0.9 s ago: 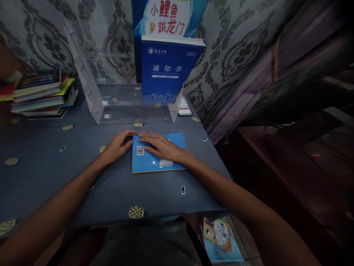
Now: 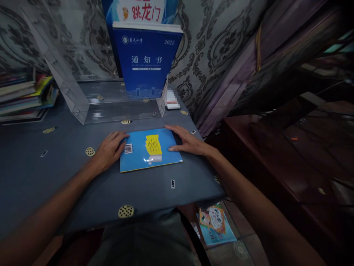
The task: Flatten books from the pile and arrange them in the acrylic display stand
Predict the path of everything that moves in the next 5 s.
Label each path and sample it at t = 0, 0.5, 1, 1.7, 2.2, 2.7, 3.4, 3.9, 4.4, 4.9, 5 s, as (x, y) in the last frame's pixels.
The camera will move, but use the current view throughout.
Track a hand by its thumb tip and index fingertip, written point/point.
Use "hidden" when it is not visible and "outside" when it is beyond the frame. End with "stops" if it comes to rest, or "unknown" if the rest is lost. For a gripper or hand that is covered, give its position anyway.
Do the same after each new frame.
light blue book with yellow heart: (150, 149) (152, 148) (148, 152) (147, 133) (139, 151) (141, 150) (142, 152) stops
left hand: (126, 142)/(131, 137) (144, 165)/(143, 150) (139, 170)/(149, 158) (114, 133)/(117, 142) (119, 148)/(113, 158) (120, 136)/(123, 128) (112, 135)/(113, 120) (113, 135)/(115, 121) (133, 133)/(140, 127) (137, 134)/(142, 129) (137, 135)/(142, 129)
right hand: (168, 150)/(163, 126) (167, 132)/(161, 130) (169, 139)/(163, 137) (173, 135)/(171, 119) (147, 128)/(152, 119) (146, 128)/(150, 117) (117, 143)/(111, 141) (146, 129)/(139, 125) (152, 124)/(147, 123) (168, 163)/(157, 161) (168, 170)/(157, 169)

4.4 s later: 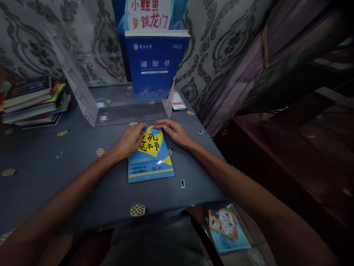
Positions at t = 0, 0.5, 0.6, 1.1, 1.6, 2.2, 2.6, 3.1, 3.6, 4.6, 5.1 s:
light blue book with yellow heart: (149, 152) (149, 152) (149, 153) (149, 150) (149, 154) (135, 158) (129, 154) (129, 148) (131, 148) (134, 154) (130, 152)
left hand: (142, 133)/(148, 128) (145, 135)/(150, 130) (145, 135)/(150, 130) (144, 136)/(149, 131) (140, 136)/(145, 131) (137, 138)/(141, 132) (155, 154)/(153, 142) (156, 150)/(154, 144) (157, 148)/(153, 144) (134, 155)/(142, 149) (116, 178)/(127, 161)
right hand: (160, 124)/(155, 123) (178, 162)/(167, 161) (179, 168)/(168, 169) (127, 216)/(119, 191) (171, 196)/(162, 176) (143, 230)/(135, 201) (147, 198)/(138, 193) (166, 129)/(161, 129) (169, 131)/(162, 130) (165, 140)/(158, 141) (161, 136)/(156, 135)

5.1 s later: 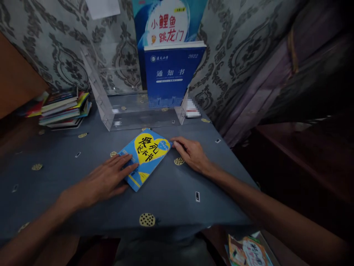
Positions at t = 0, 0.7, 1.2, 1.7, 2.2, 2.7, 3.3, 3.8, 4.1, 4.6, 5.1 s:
light blue book with yellow heart: (142, 157) (143, 153) (145, 152) (144, 153) (144, 153) (144, 154) (142, 154) (145, 155) (147, 154) (153, 154) (160, 134)
left hand: (126, 182)/(139, 166) (146, 180)/(148, 165) (145, 176)/(149, 165) (145, 177)/(148, 165) (146, 181)/(148, 165) (141, 165)/(145, 162) (129, 141)/(129, 135) (134, 147)/(134, 141) (135, 145)/(136, 137) (140, 143)/(141, 137) (155, 134)/(144, 119)
right hand: (174, 143)/(169, 142) (170, 138)/(166, 135) (159, 156)/(152, 155) (159, 160)/(150, 161) (153, 179)/(151, 183) (166, 145)/(161, 145) (160, 153)/(157, 150) (163, 151)/(162, 137) (163, 146)/(159, 145) (168, 141)/(166, 146) (179, 140)/(176, 132)

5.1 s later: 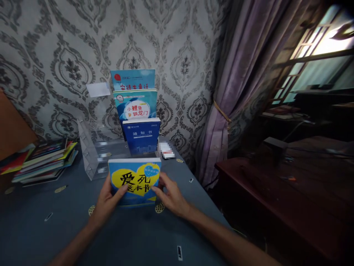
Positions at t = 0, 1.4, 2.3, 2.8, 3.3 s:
light blue book with yellow heart: (135, 183) (126, 186) (129, 185) stops
left hand: (130, 184)/(122, 168) (129, 196)/(112, 181) (130, 197)/(115, 182) unknown

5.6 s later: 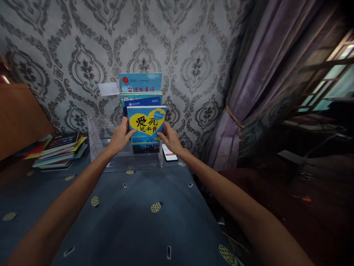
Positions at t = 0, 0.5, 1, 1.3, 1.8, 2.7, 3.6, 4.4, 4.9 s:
light blue book with yellow heart: (147, 126) (146, 130) (147, 134) stops
dark blue 2022 notice booklet: (143, 106) (139, 110) (133, 117) (131, 119) (135, 115) (144, 116) stops
right hand: (157, 132)/(158, 125) (158, 137)/(158, 128) (159, 142)/(159, 131) (159, 142)/(159, 131) (160, 140)/(161, 128) (162, 112)/(157, 101) (164, 116)/(158, 113) (163, 119)/(161, 119) (162, 121)/(161, 122)

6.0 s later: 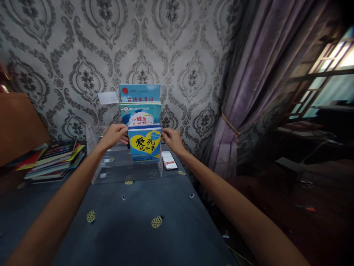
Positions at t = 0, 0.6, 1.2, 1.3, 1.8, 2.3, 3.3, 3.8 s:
left hand: (129, 130)/(129, 134) (129, 134)/(130, 135) (125, 137)/(132, 129) (125, 138)/(131, 130) (127, 138)/(131, 138) (127, 138)/(128, 137) (133, 135)/(132, 135) (130, 138)/(131, 137)
right hand: (162, 133)/(160, 136) (159, 132)/(161, 136) (161, 132)/(159, 128) (158, 130)/(155, 127) (142, 133)/(146, 130) (144, 134)/(145, 128) (146, 137)/(145, 133) (147, 138)/(146, 134)

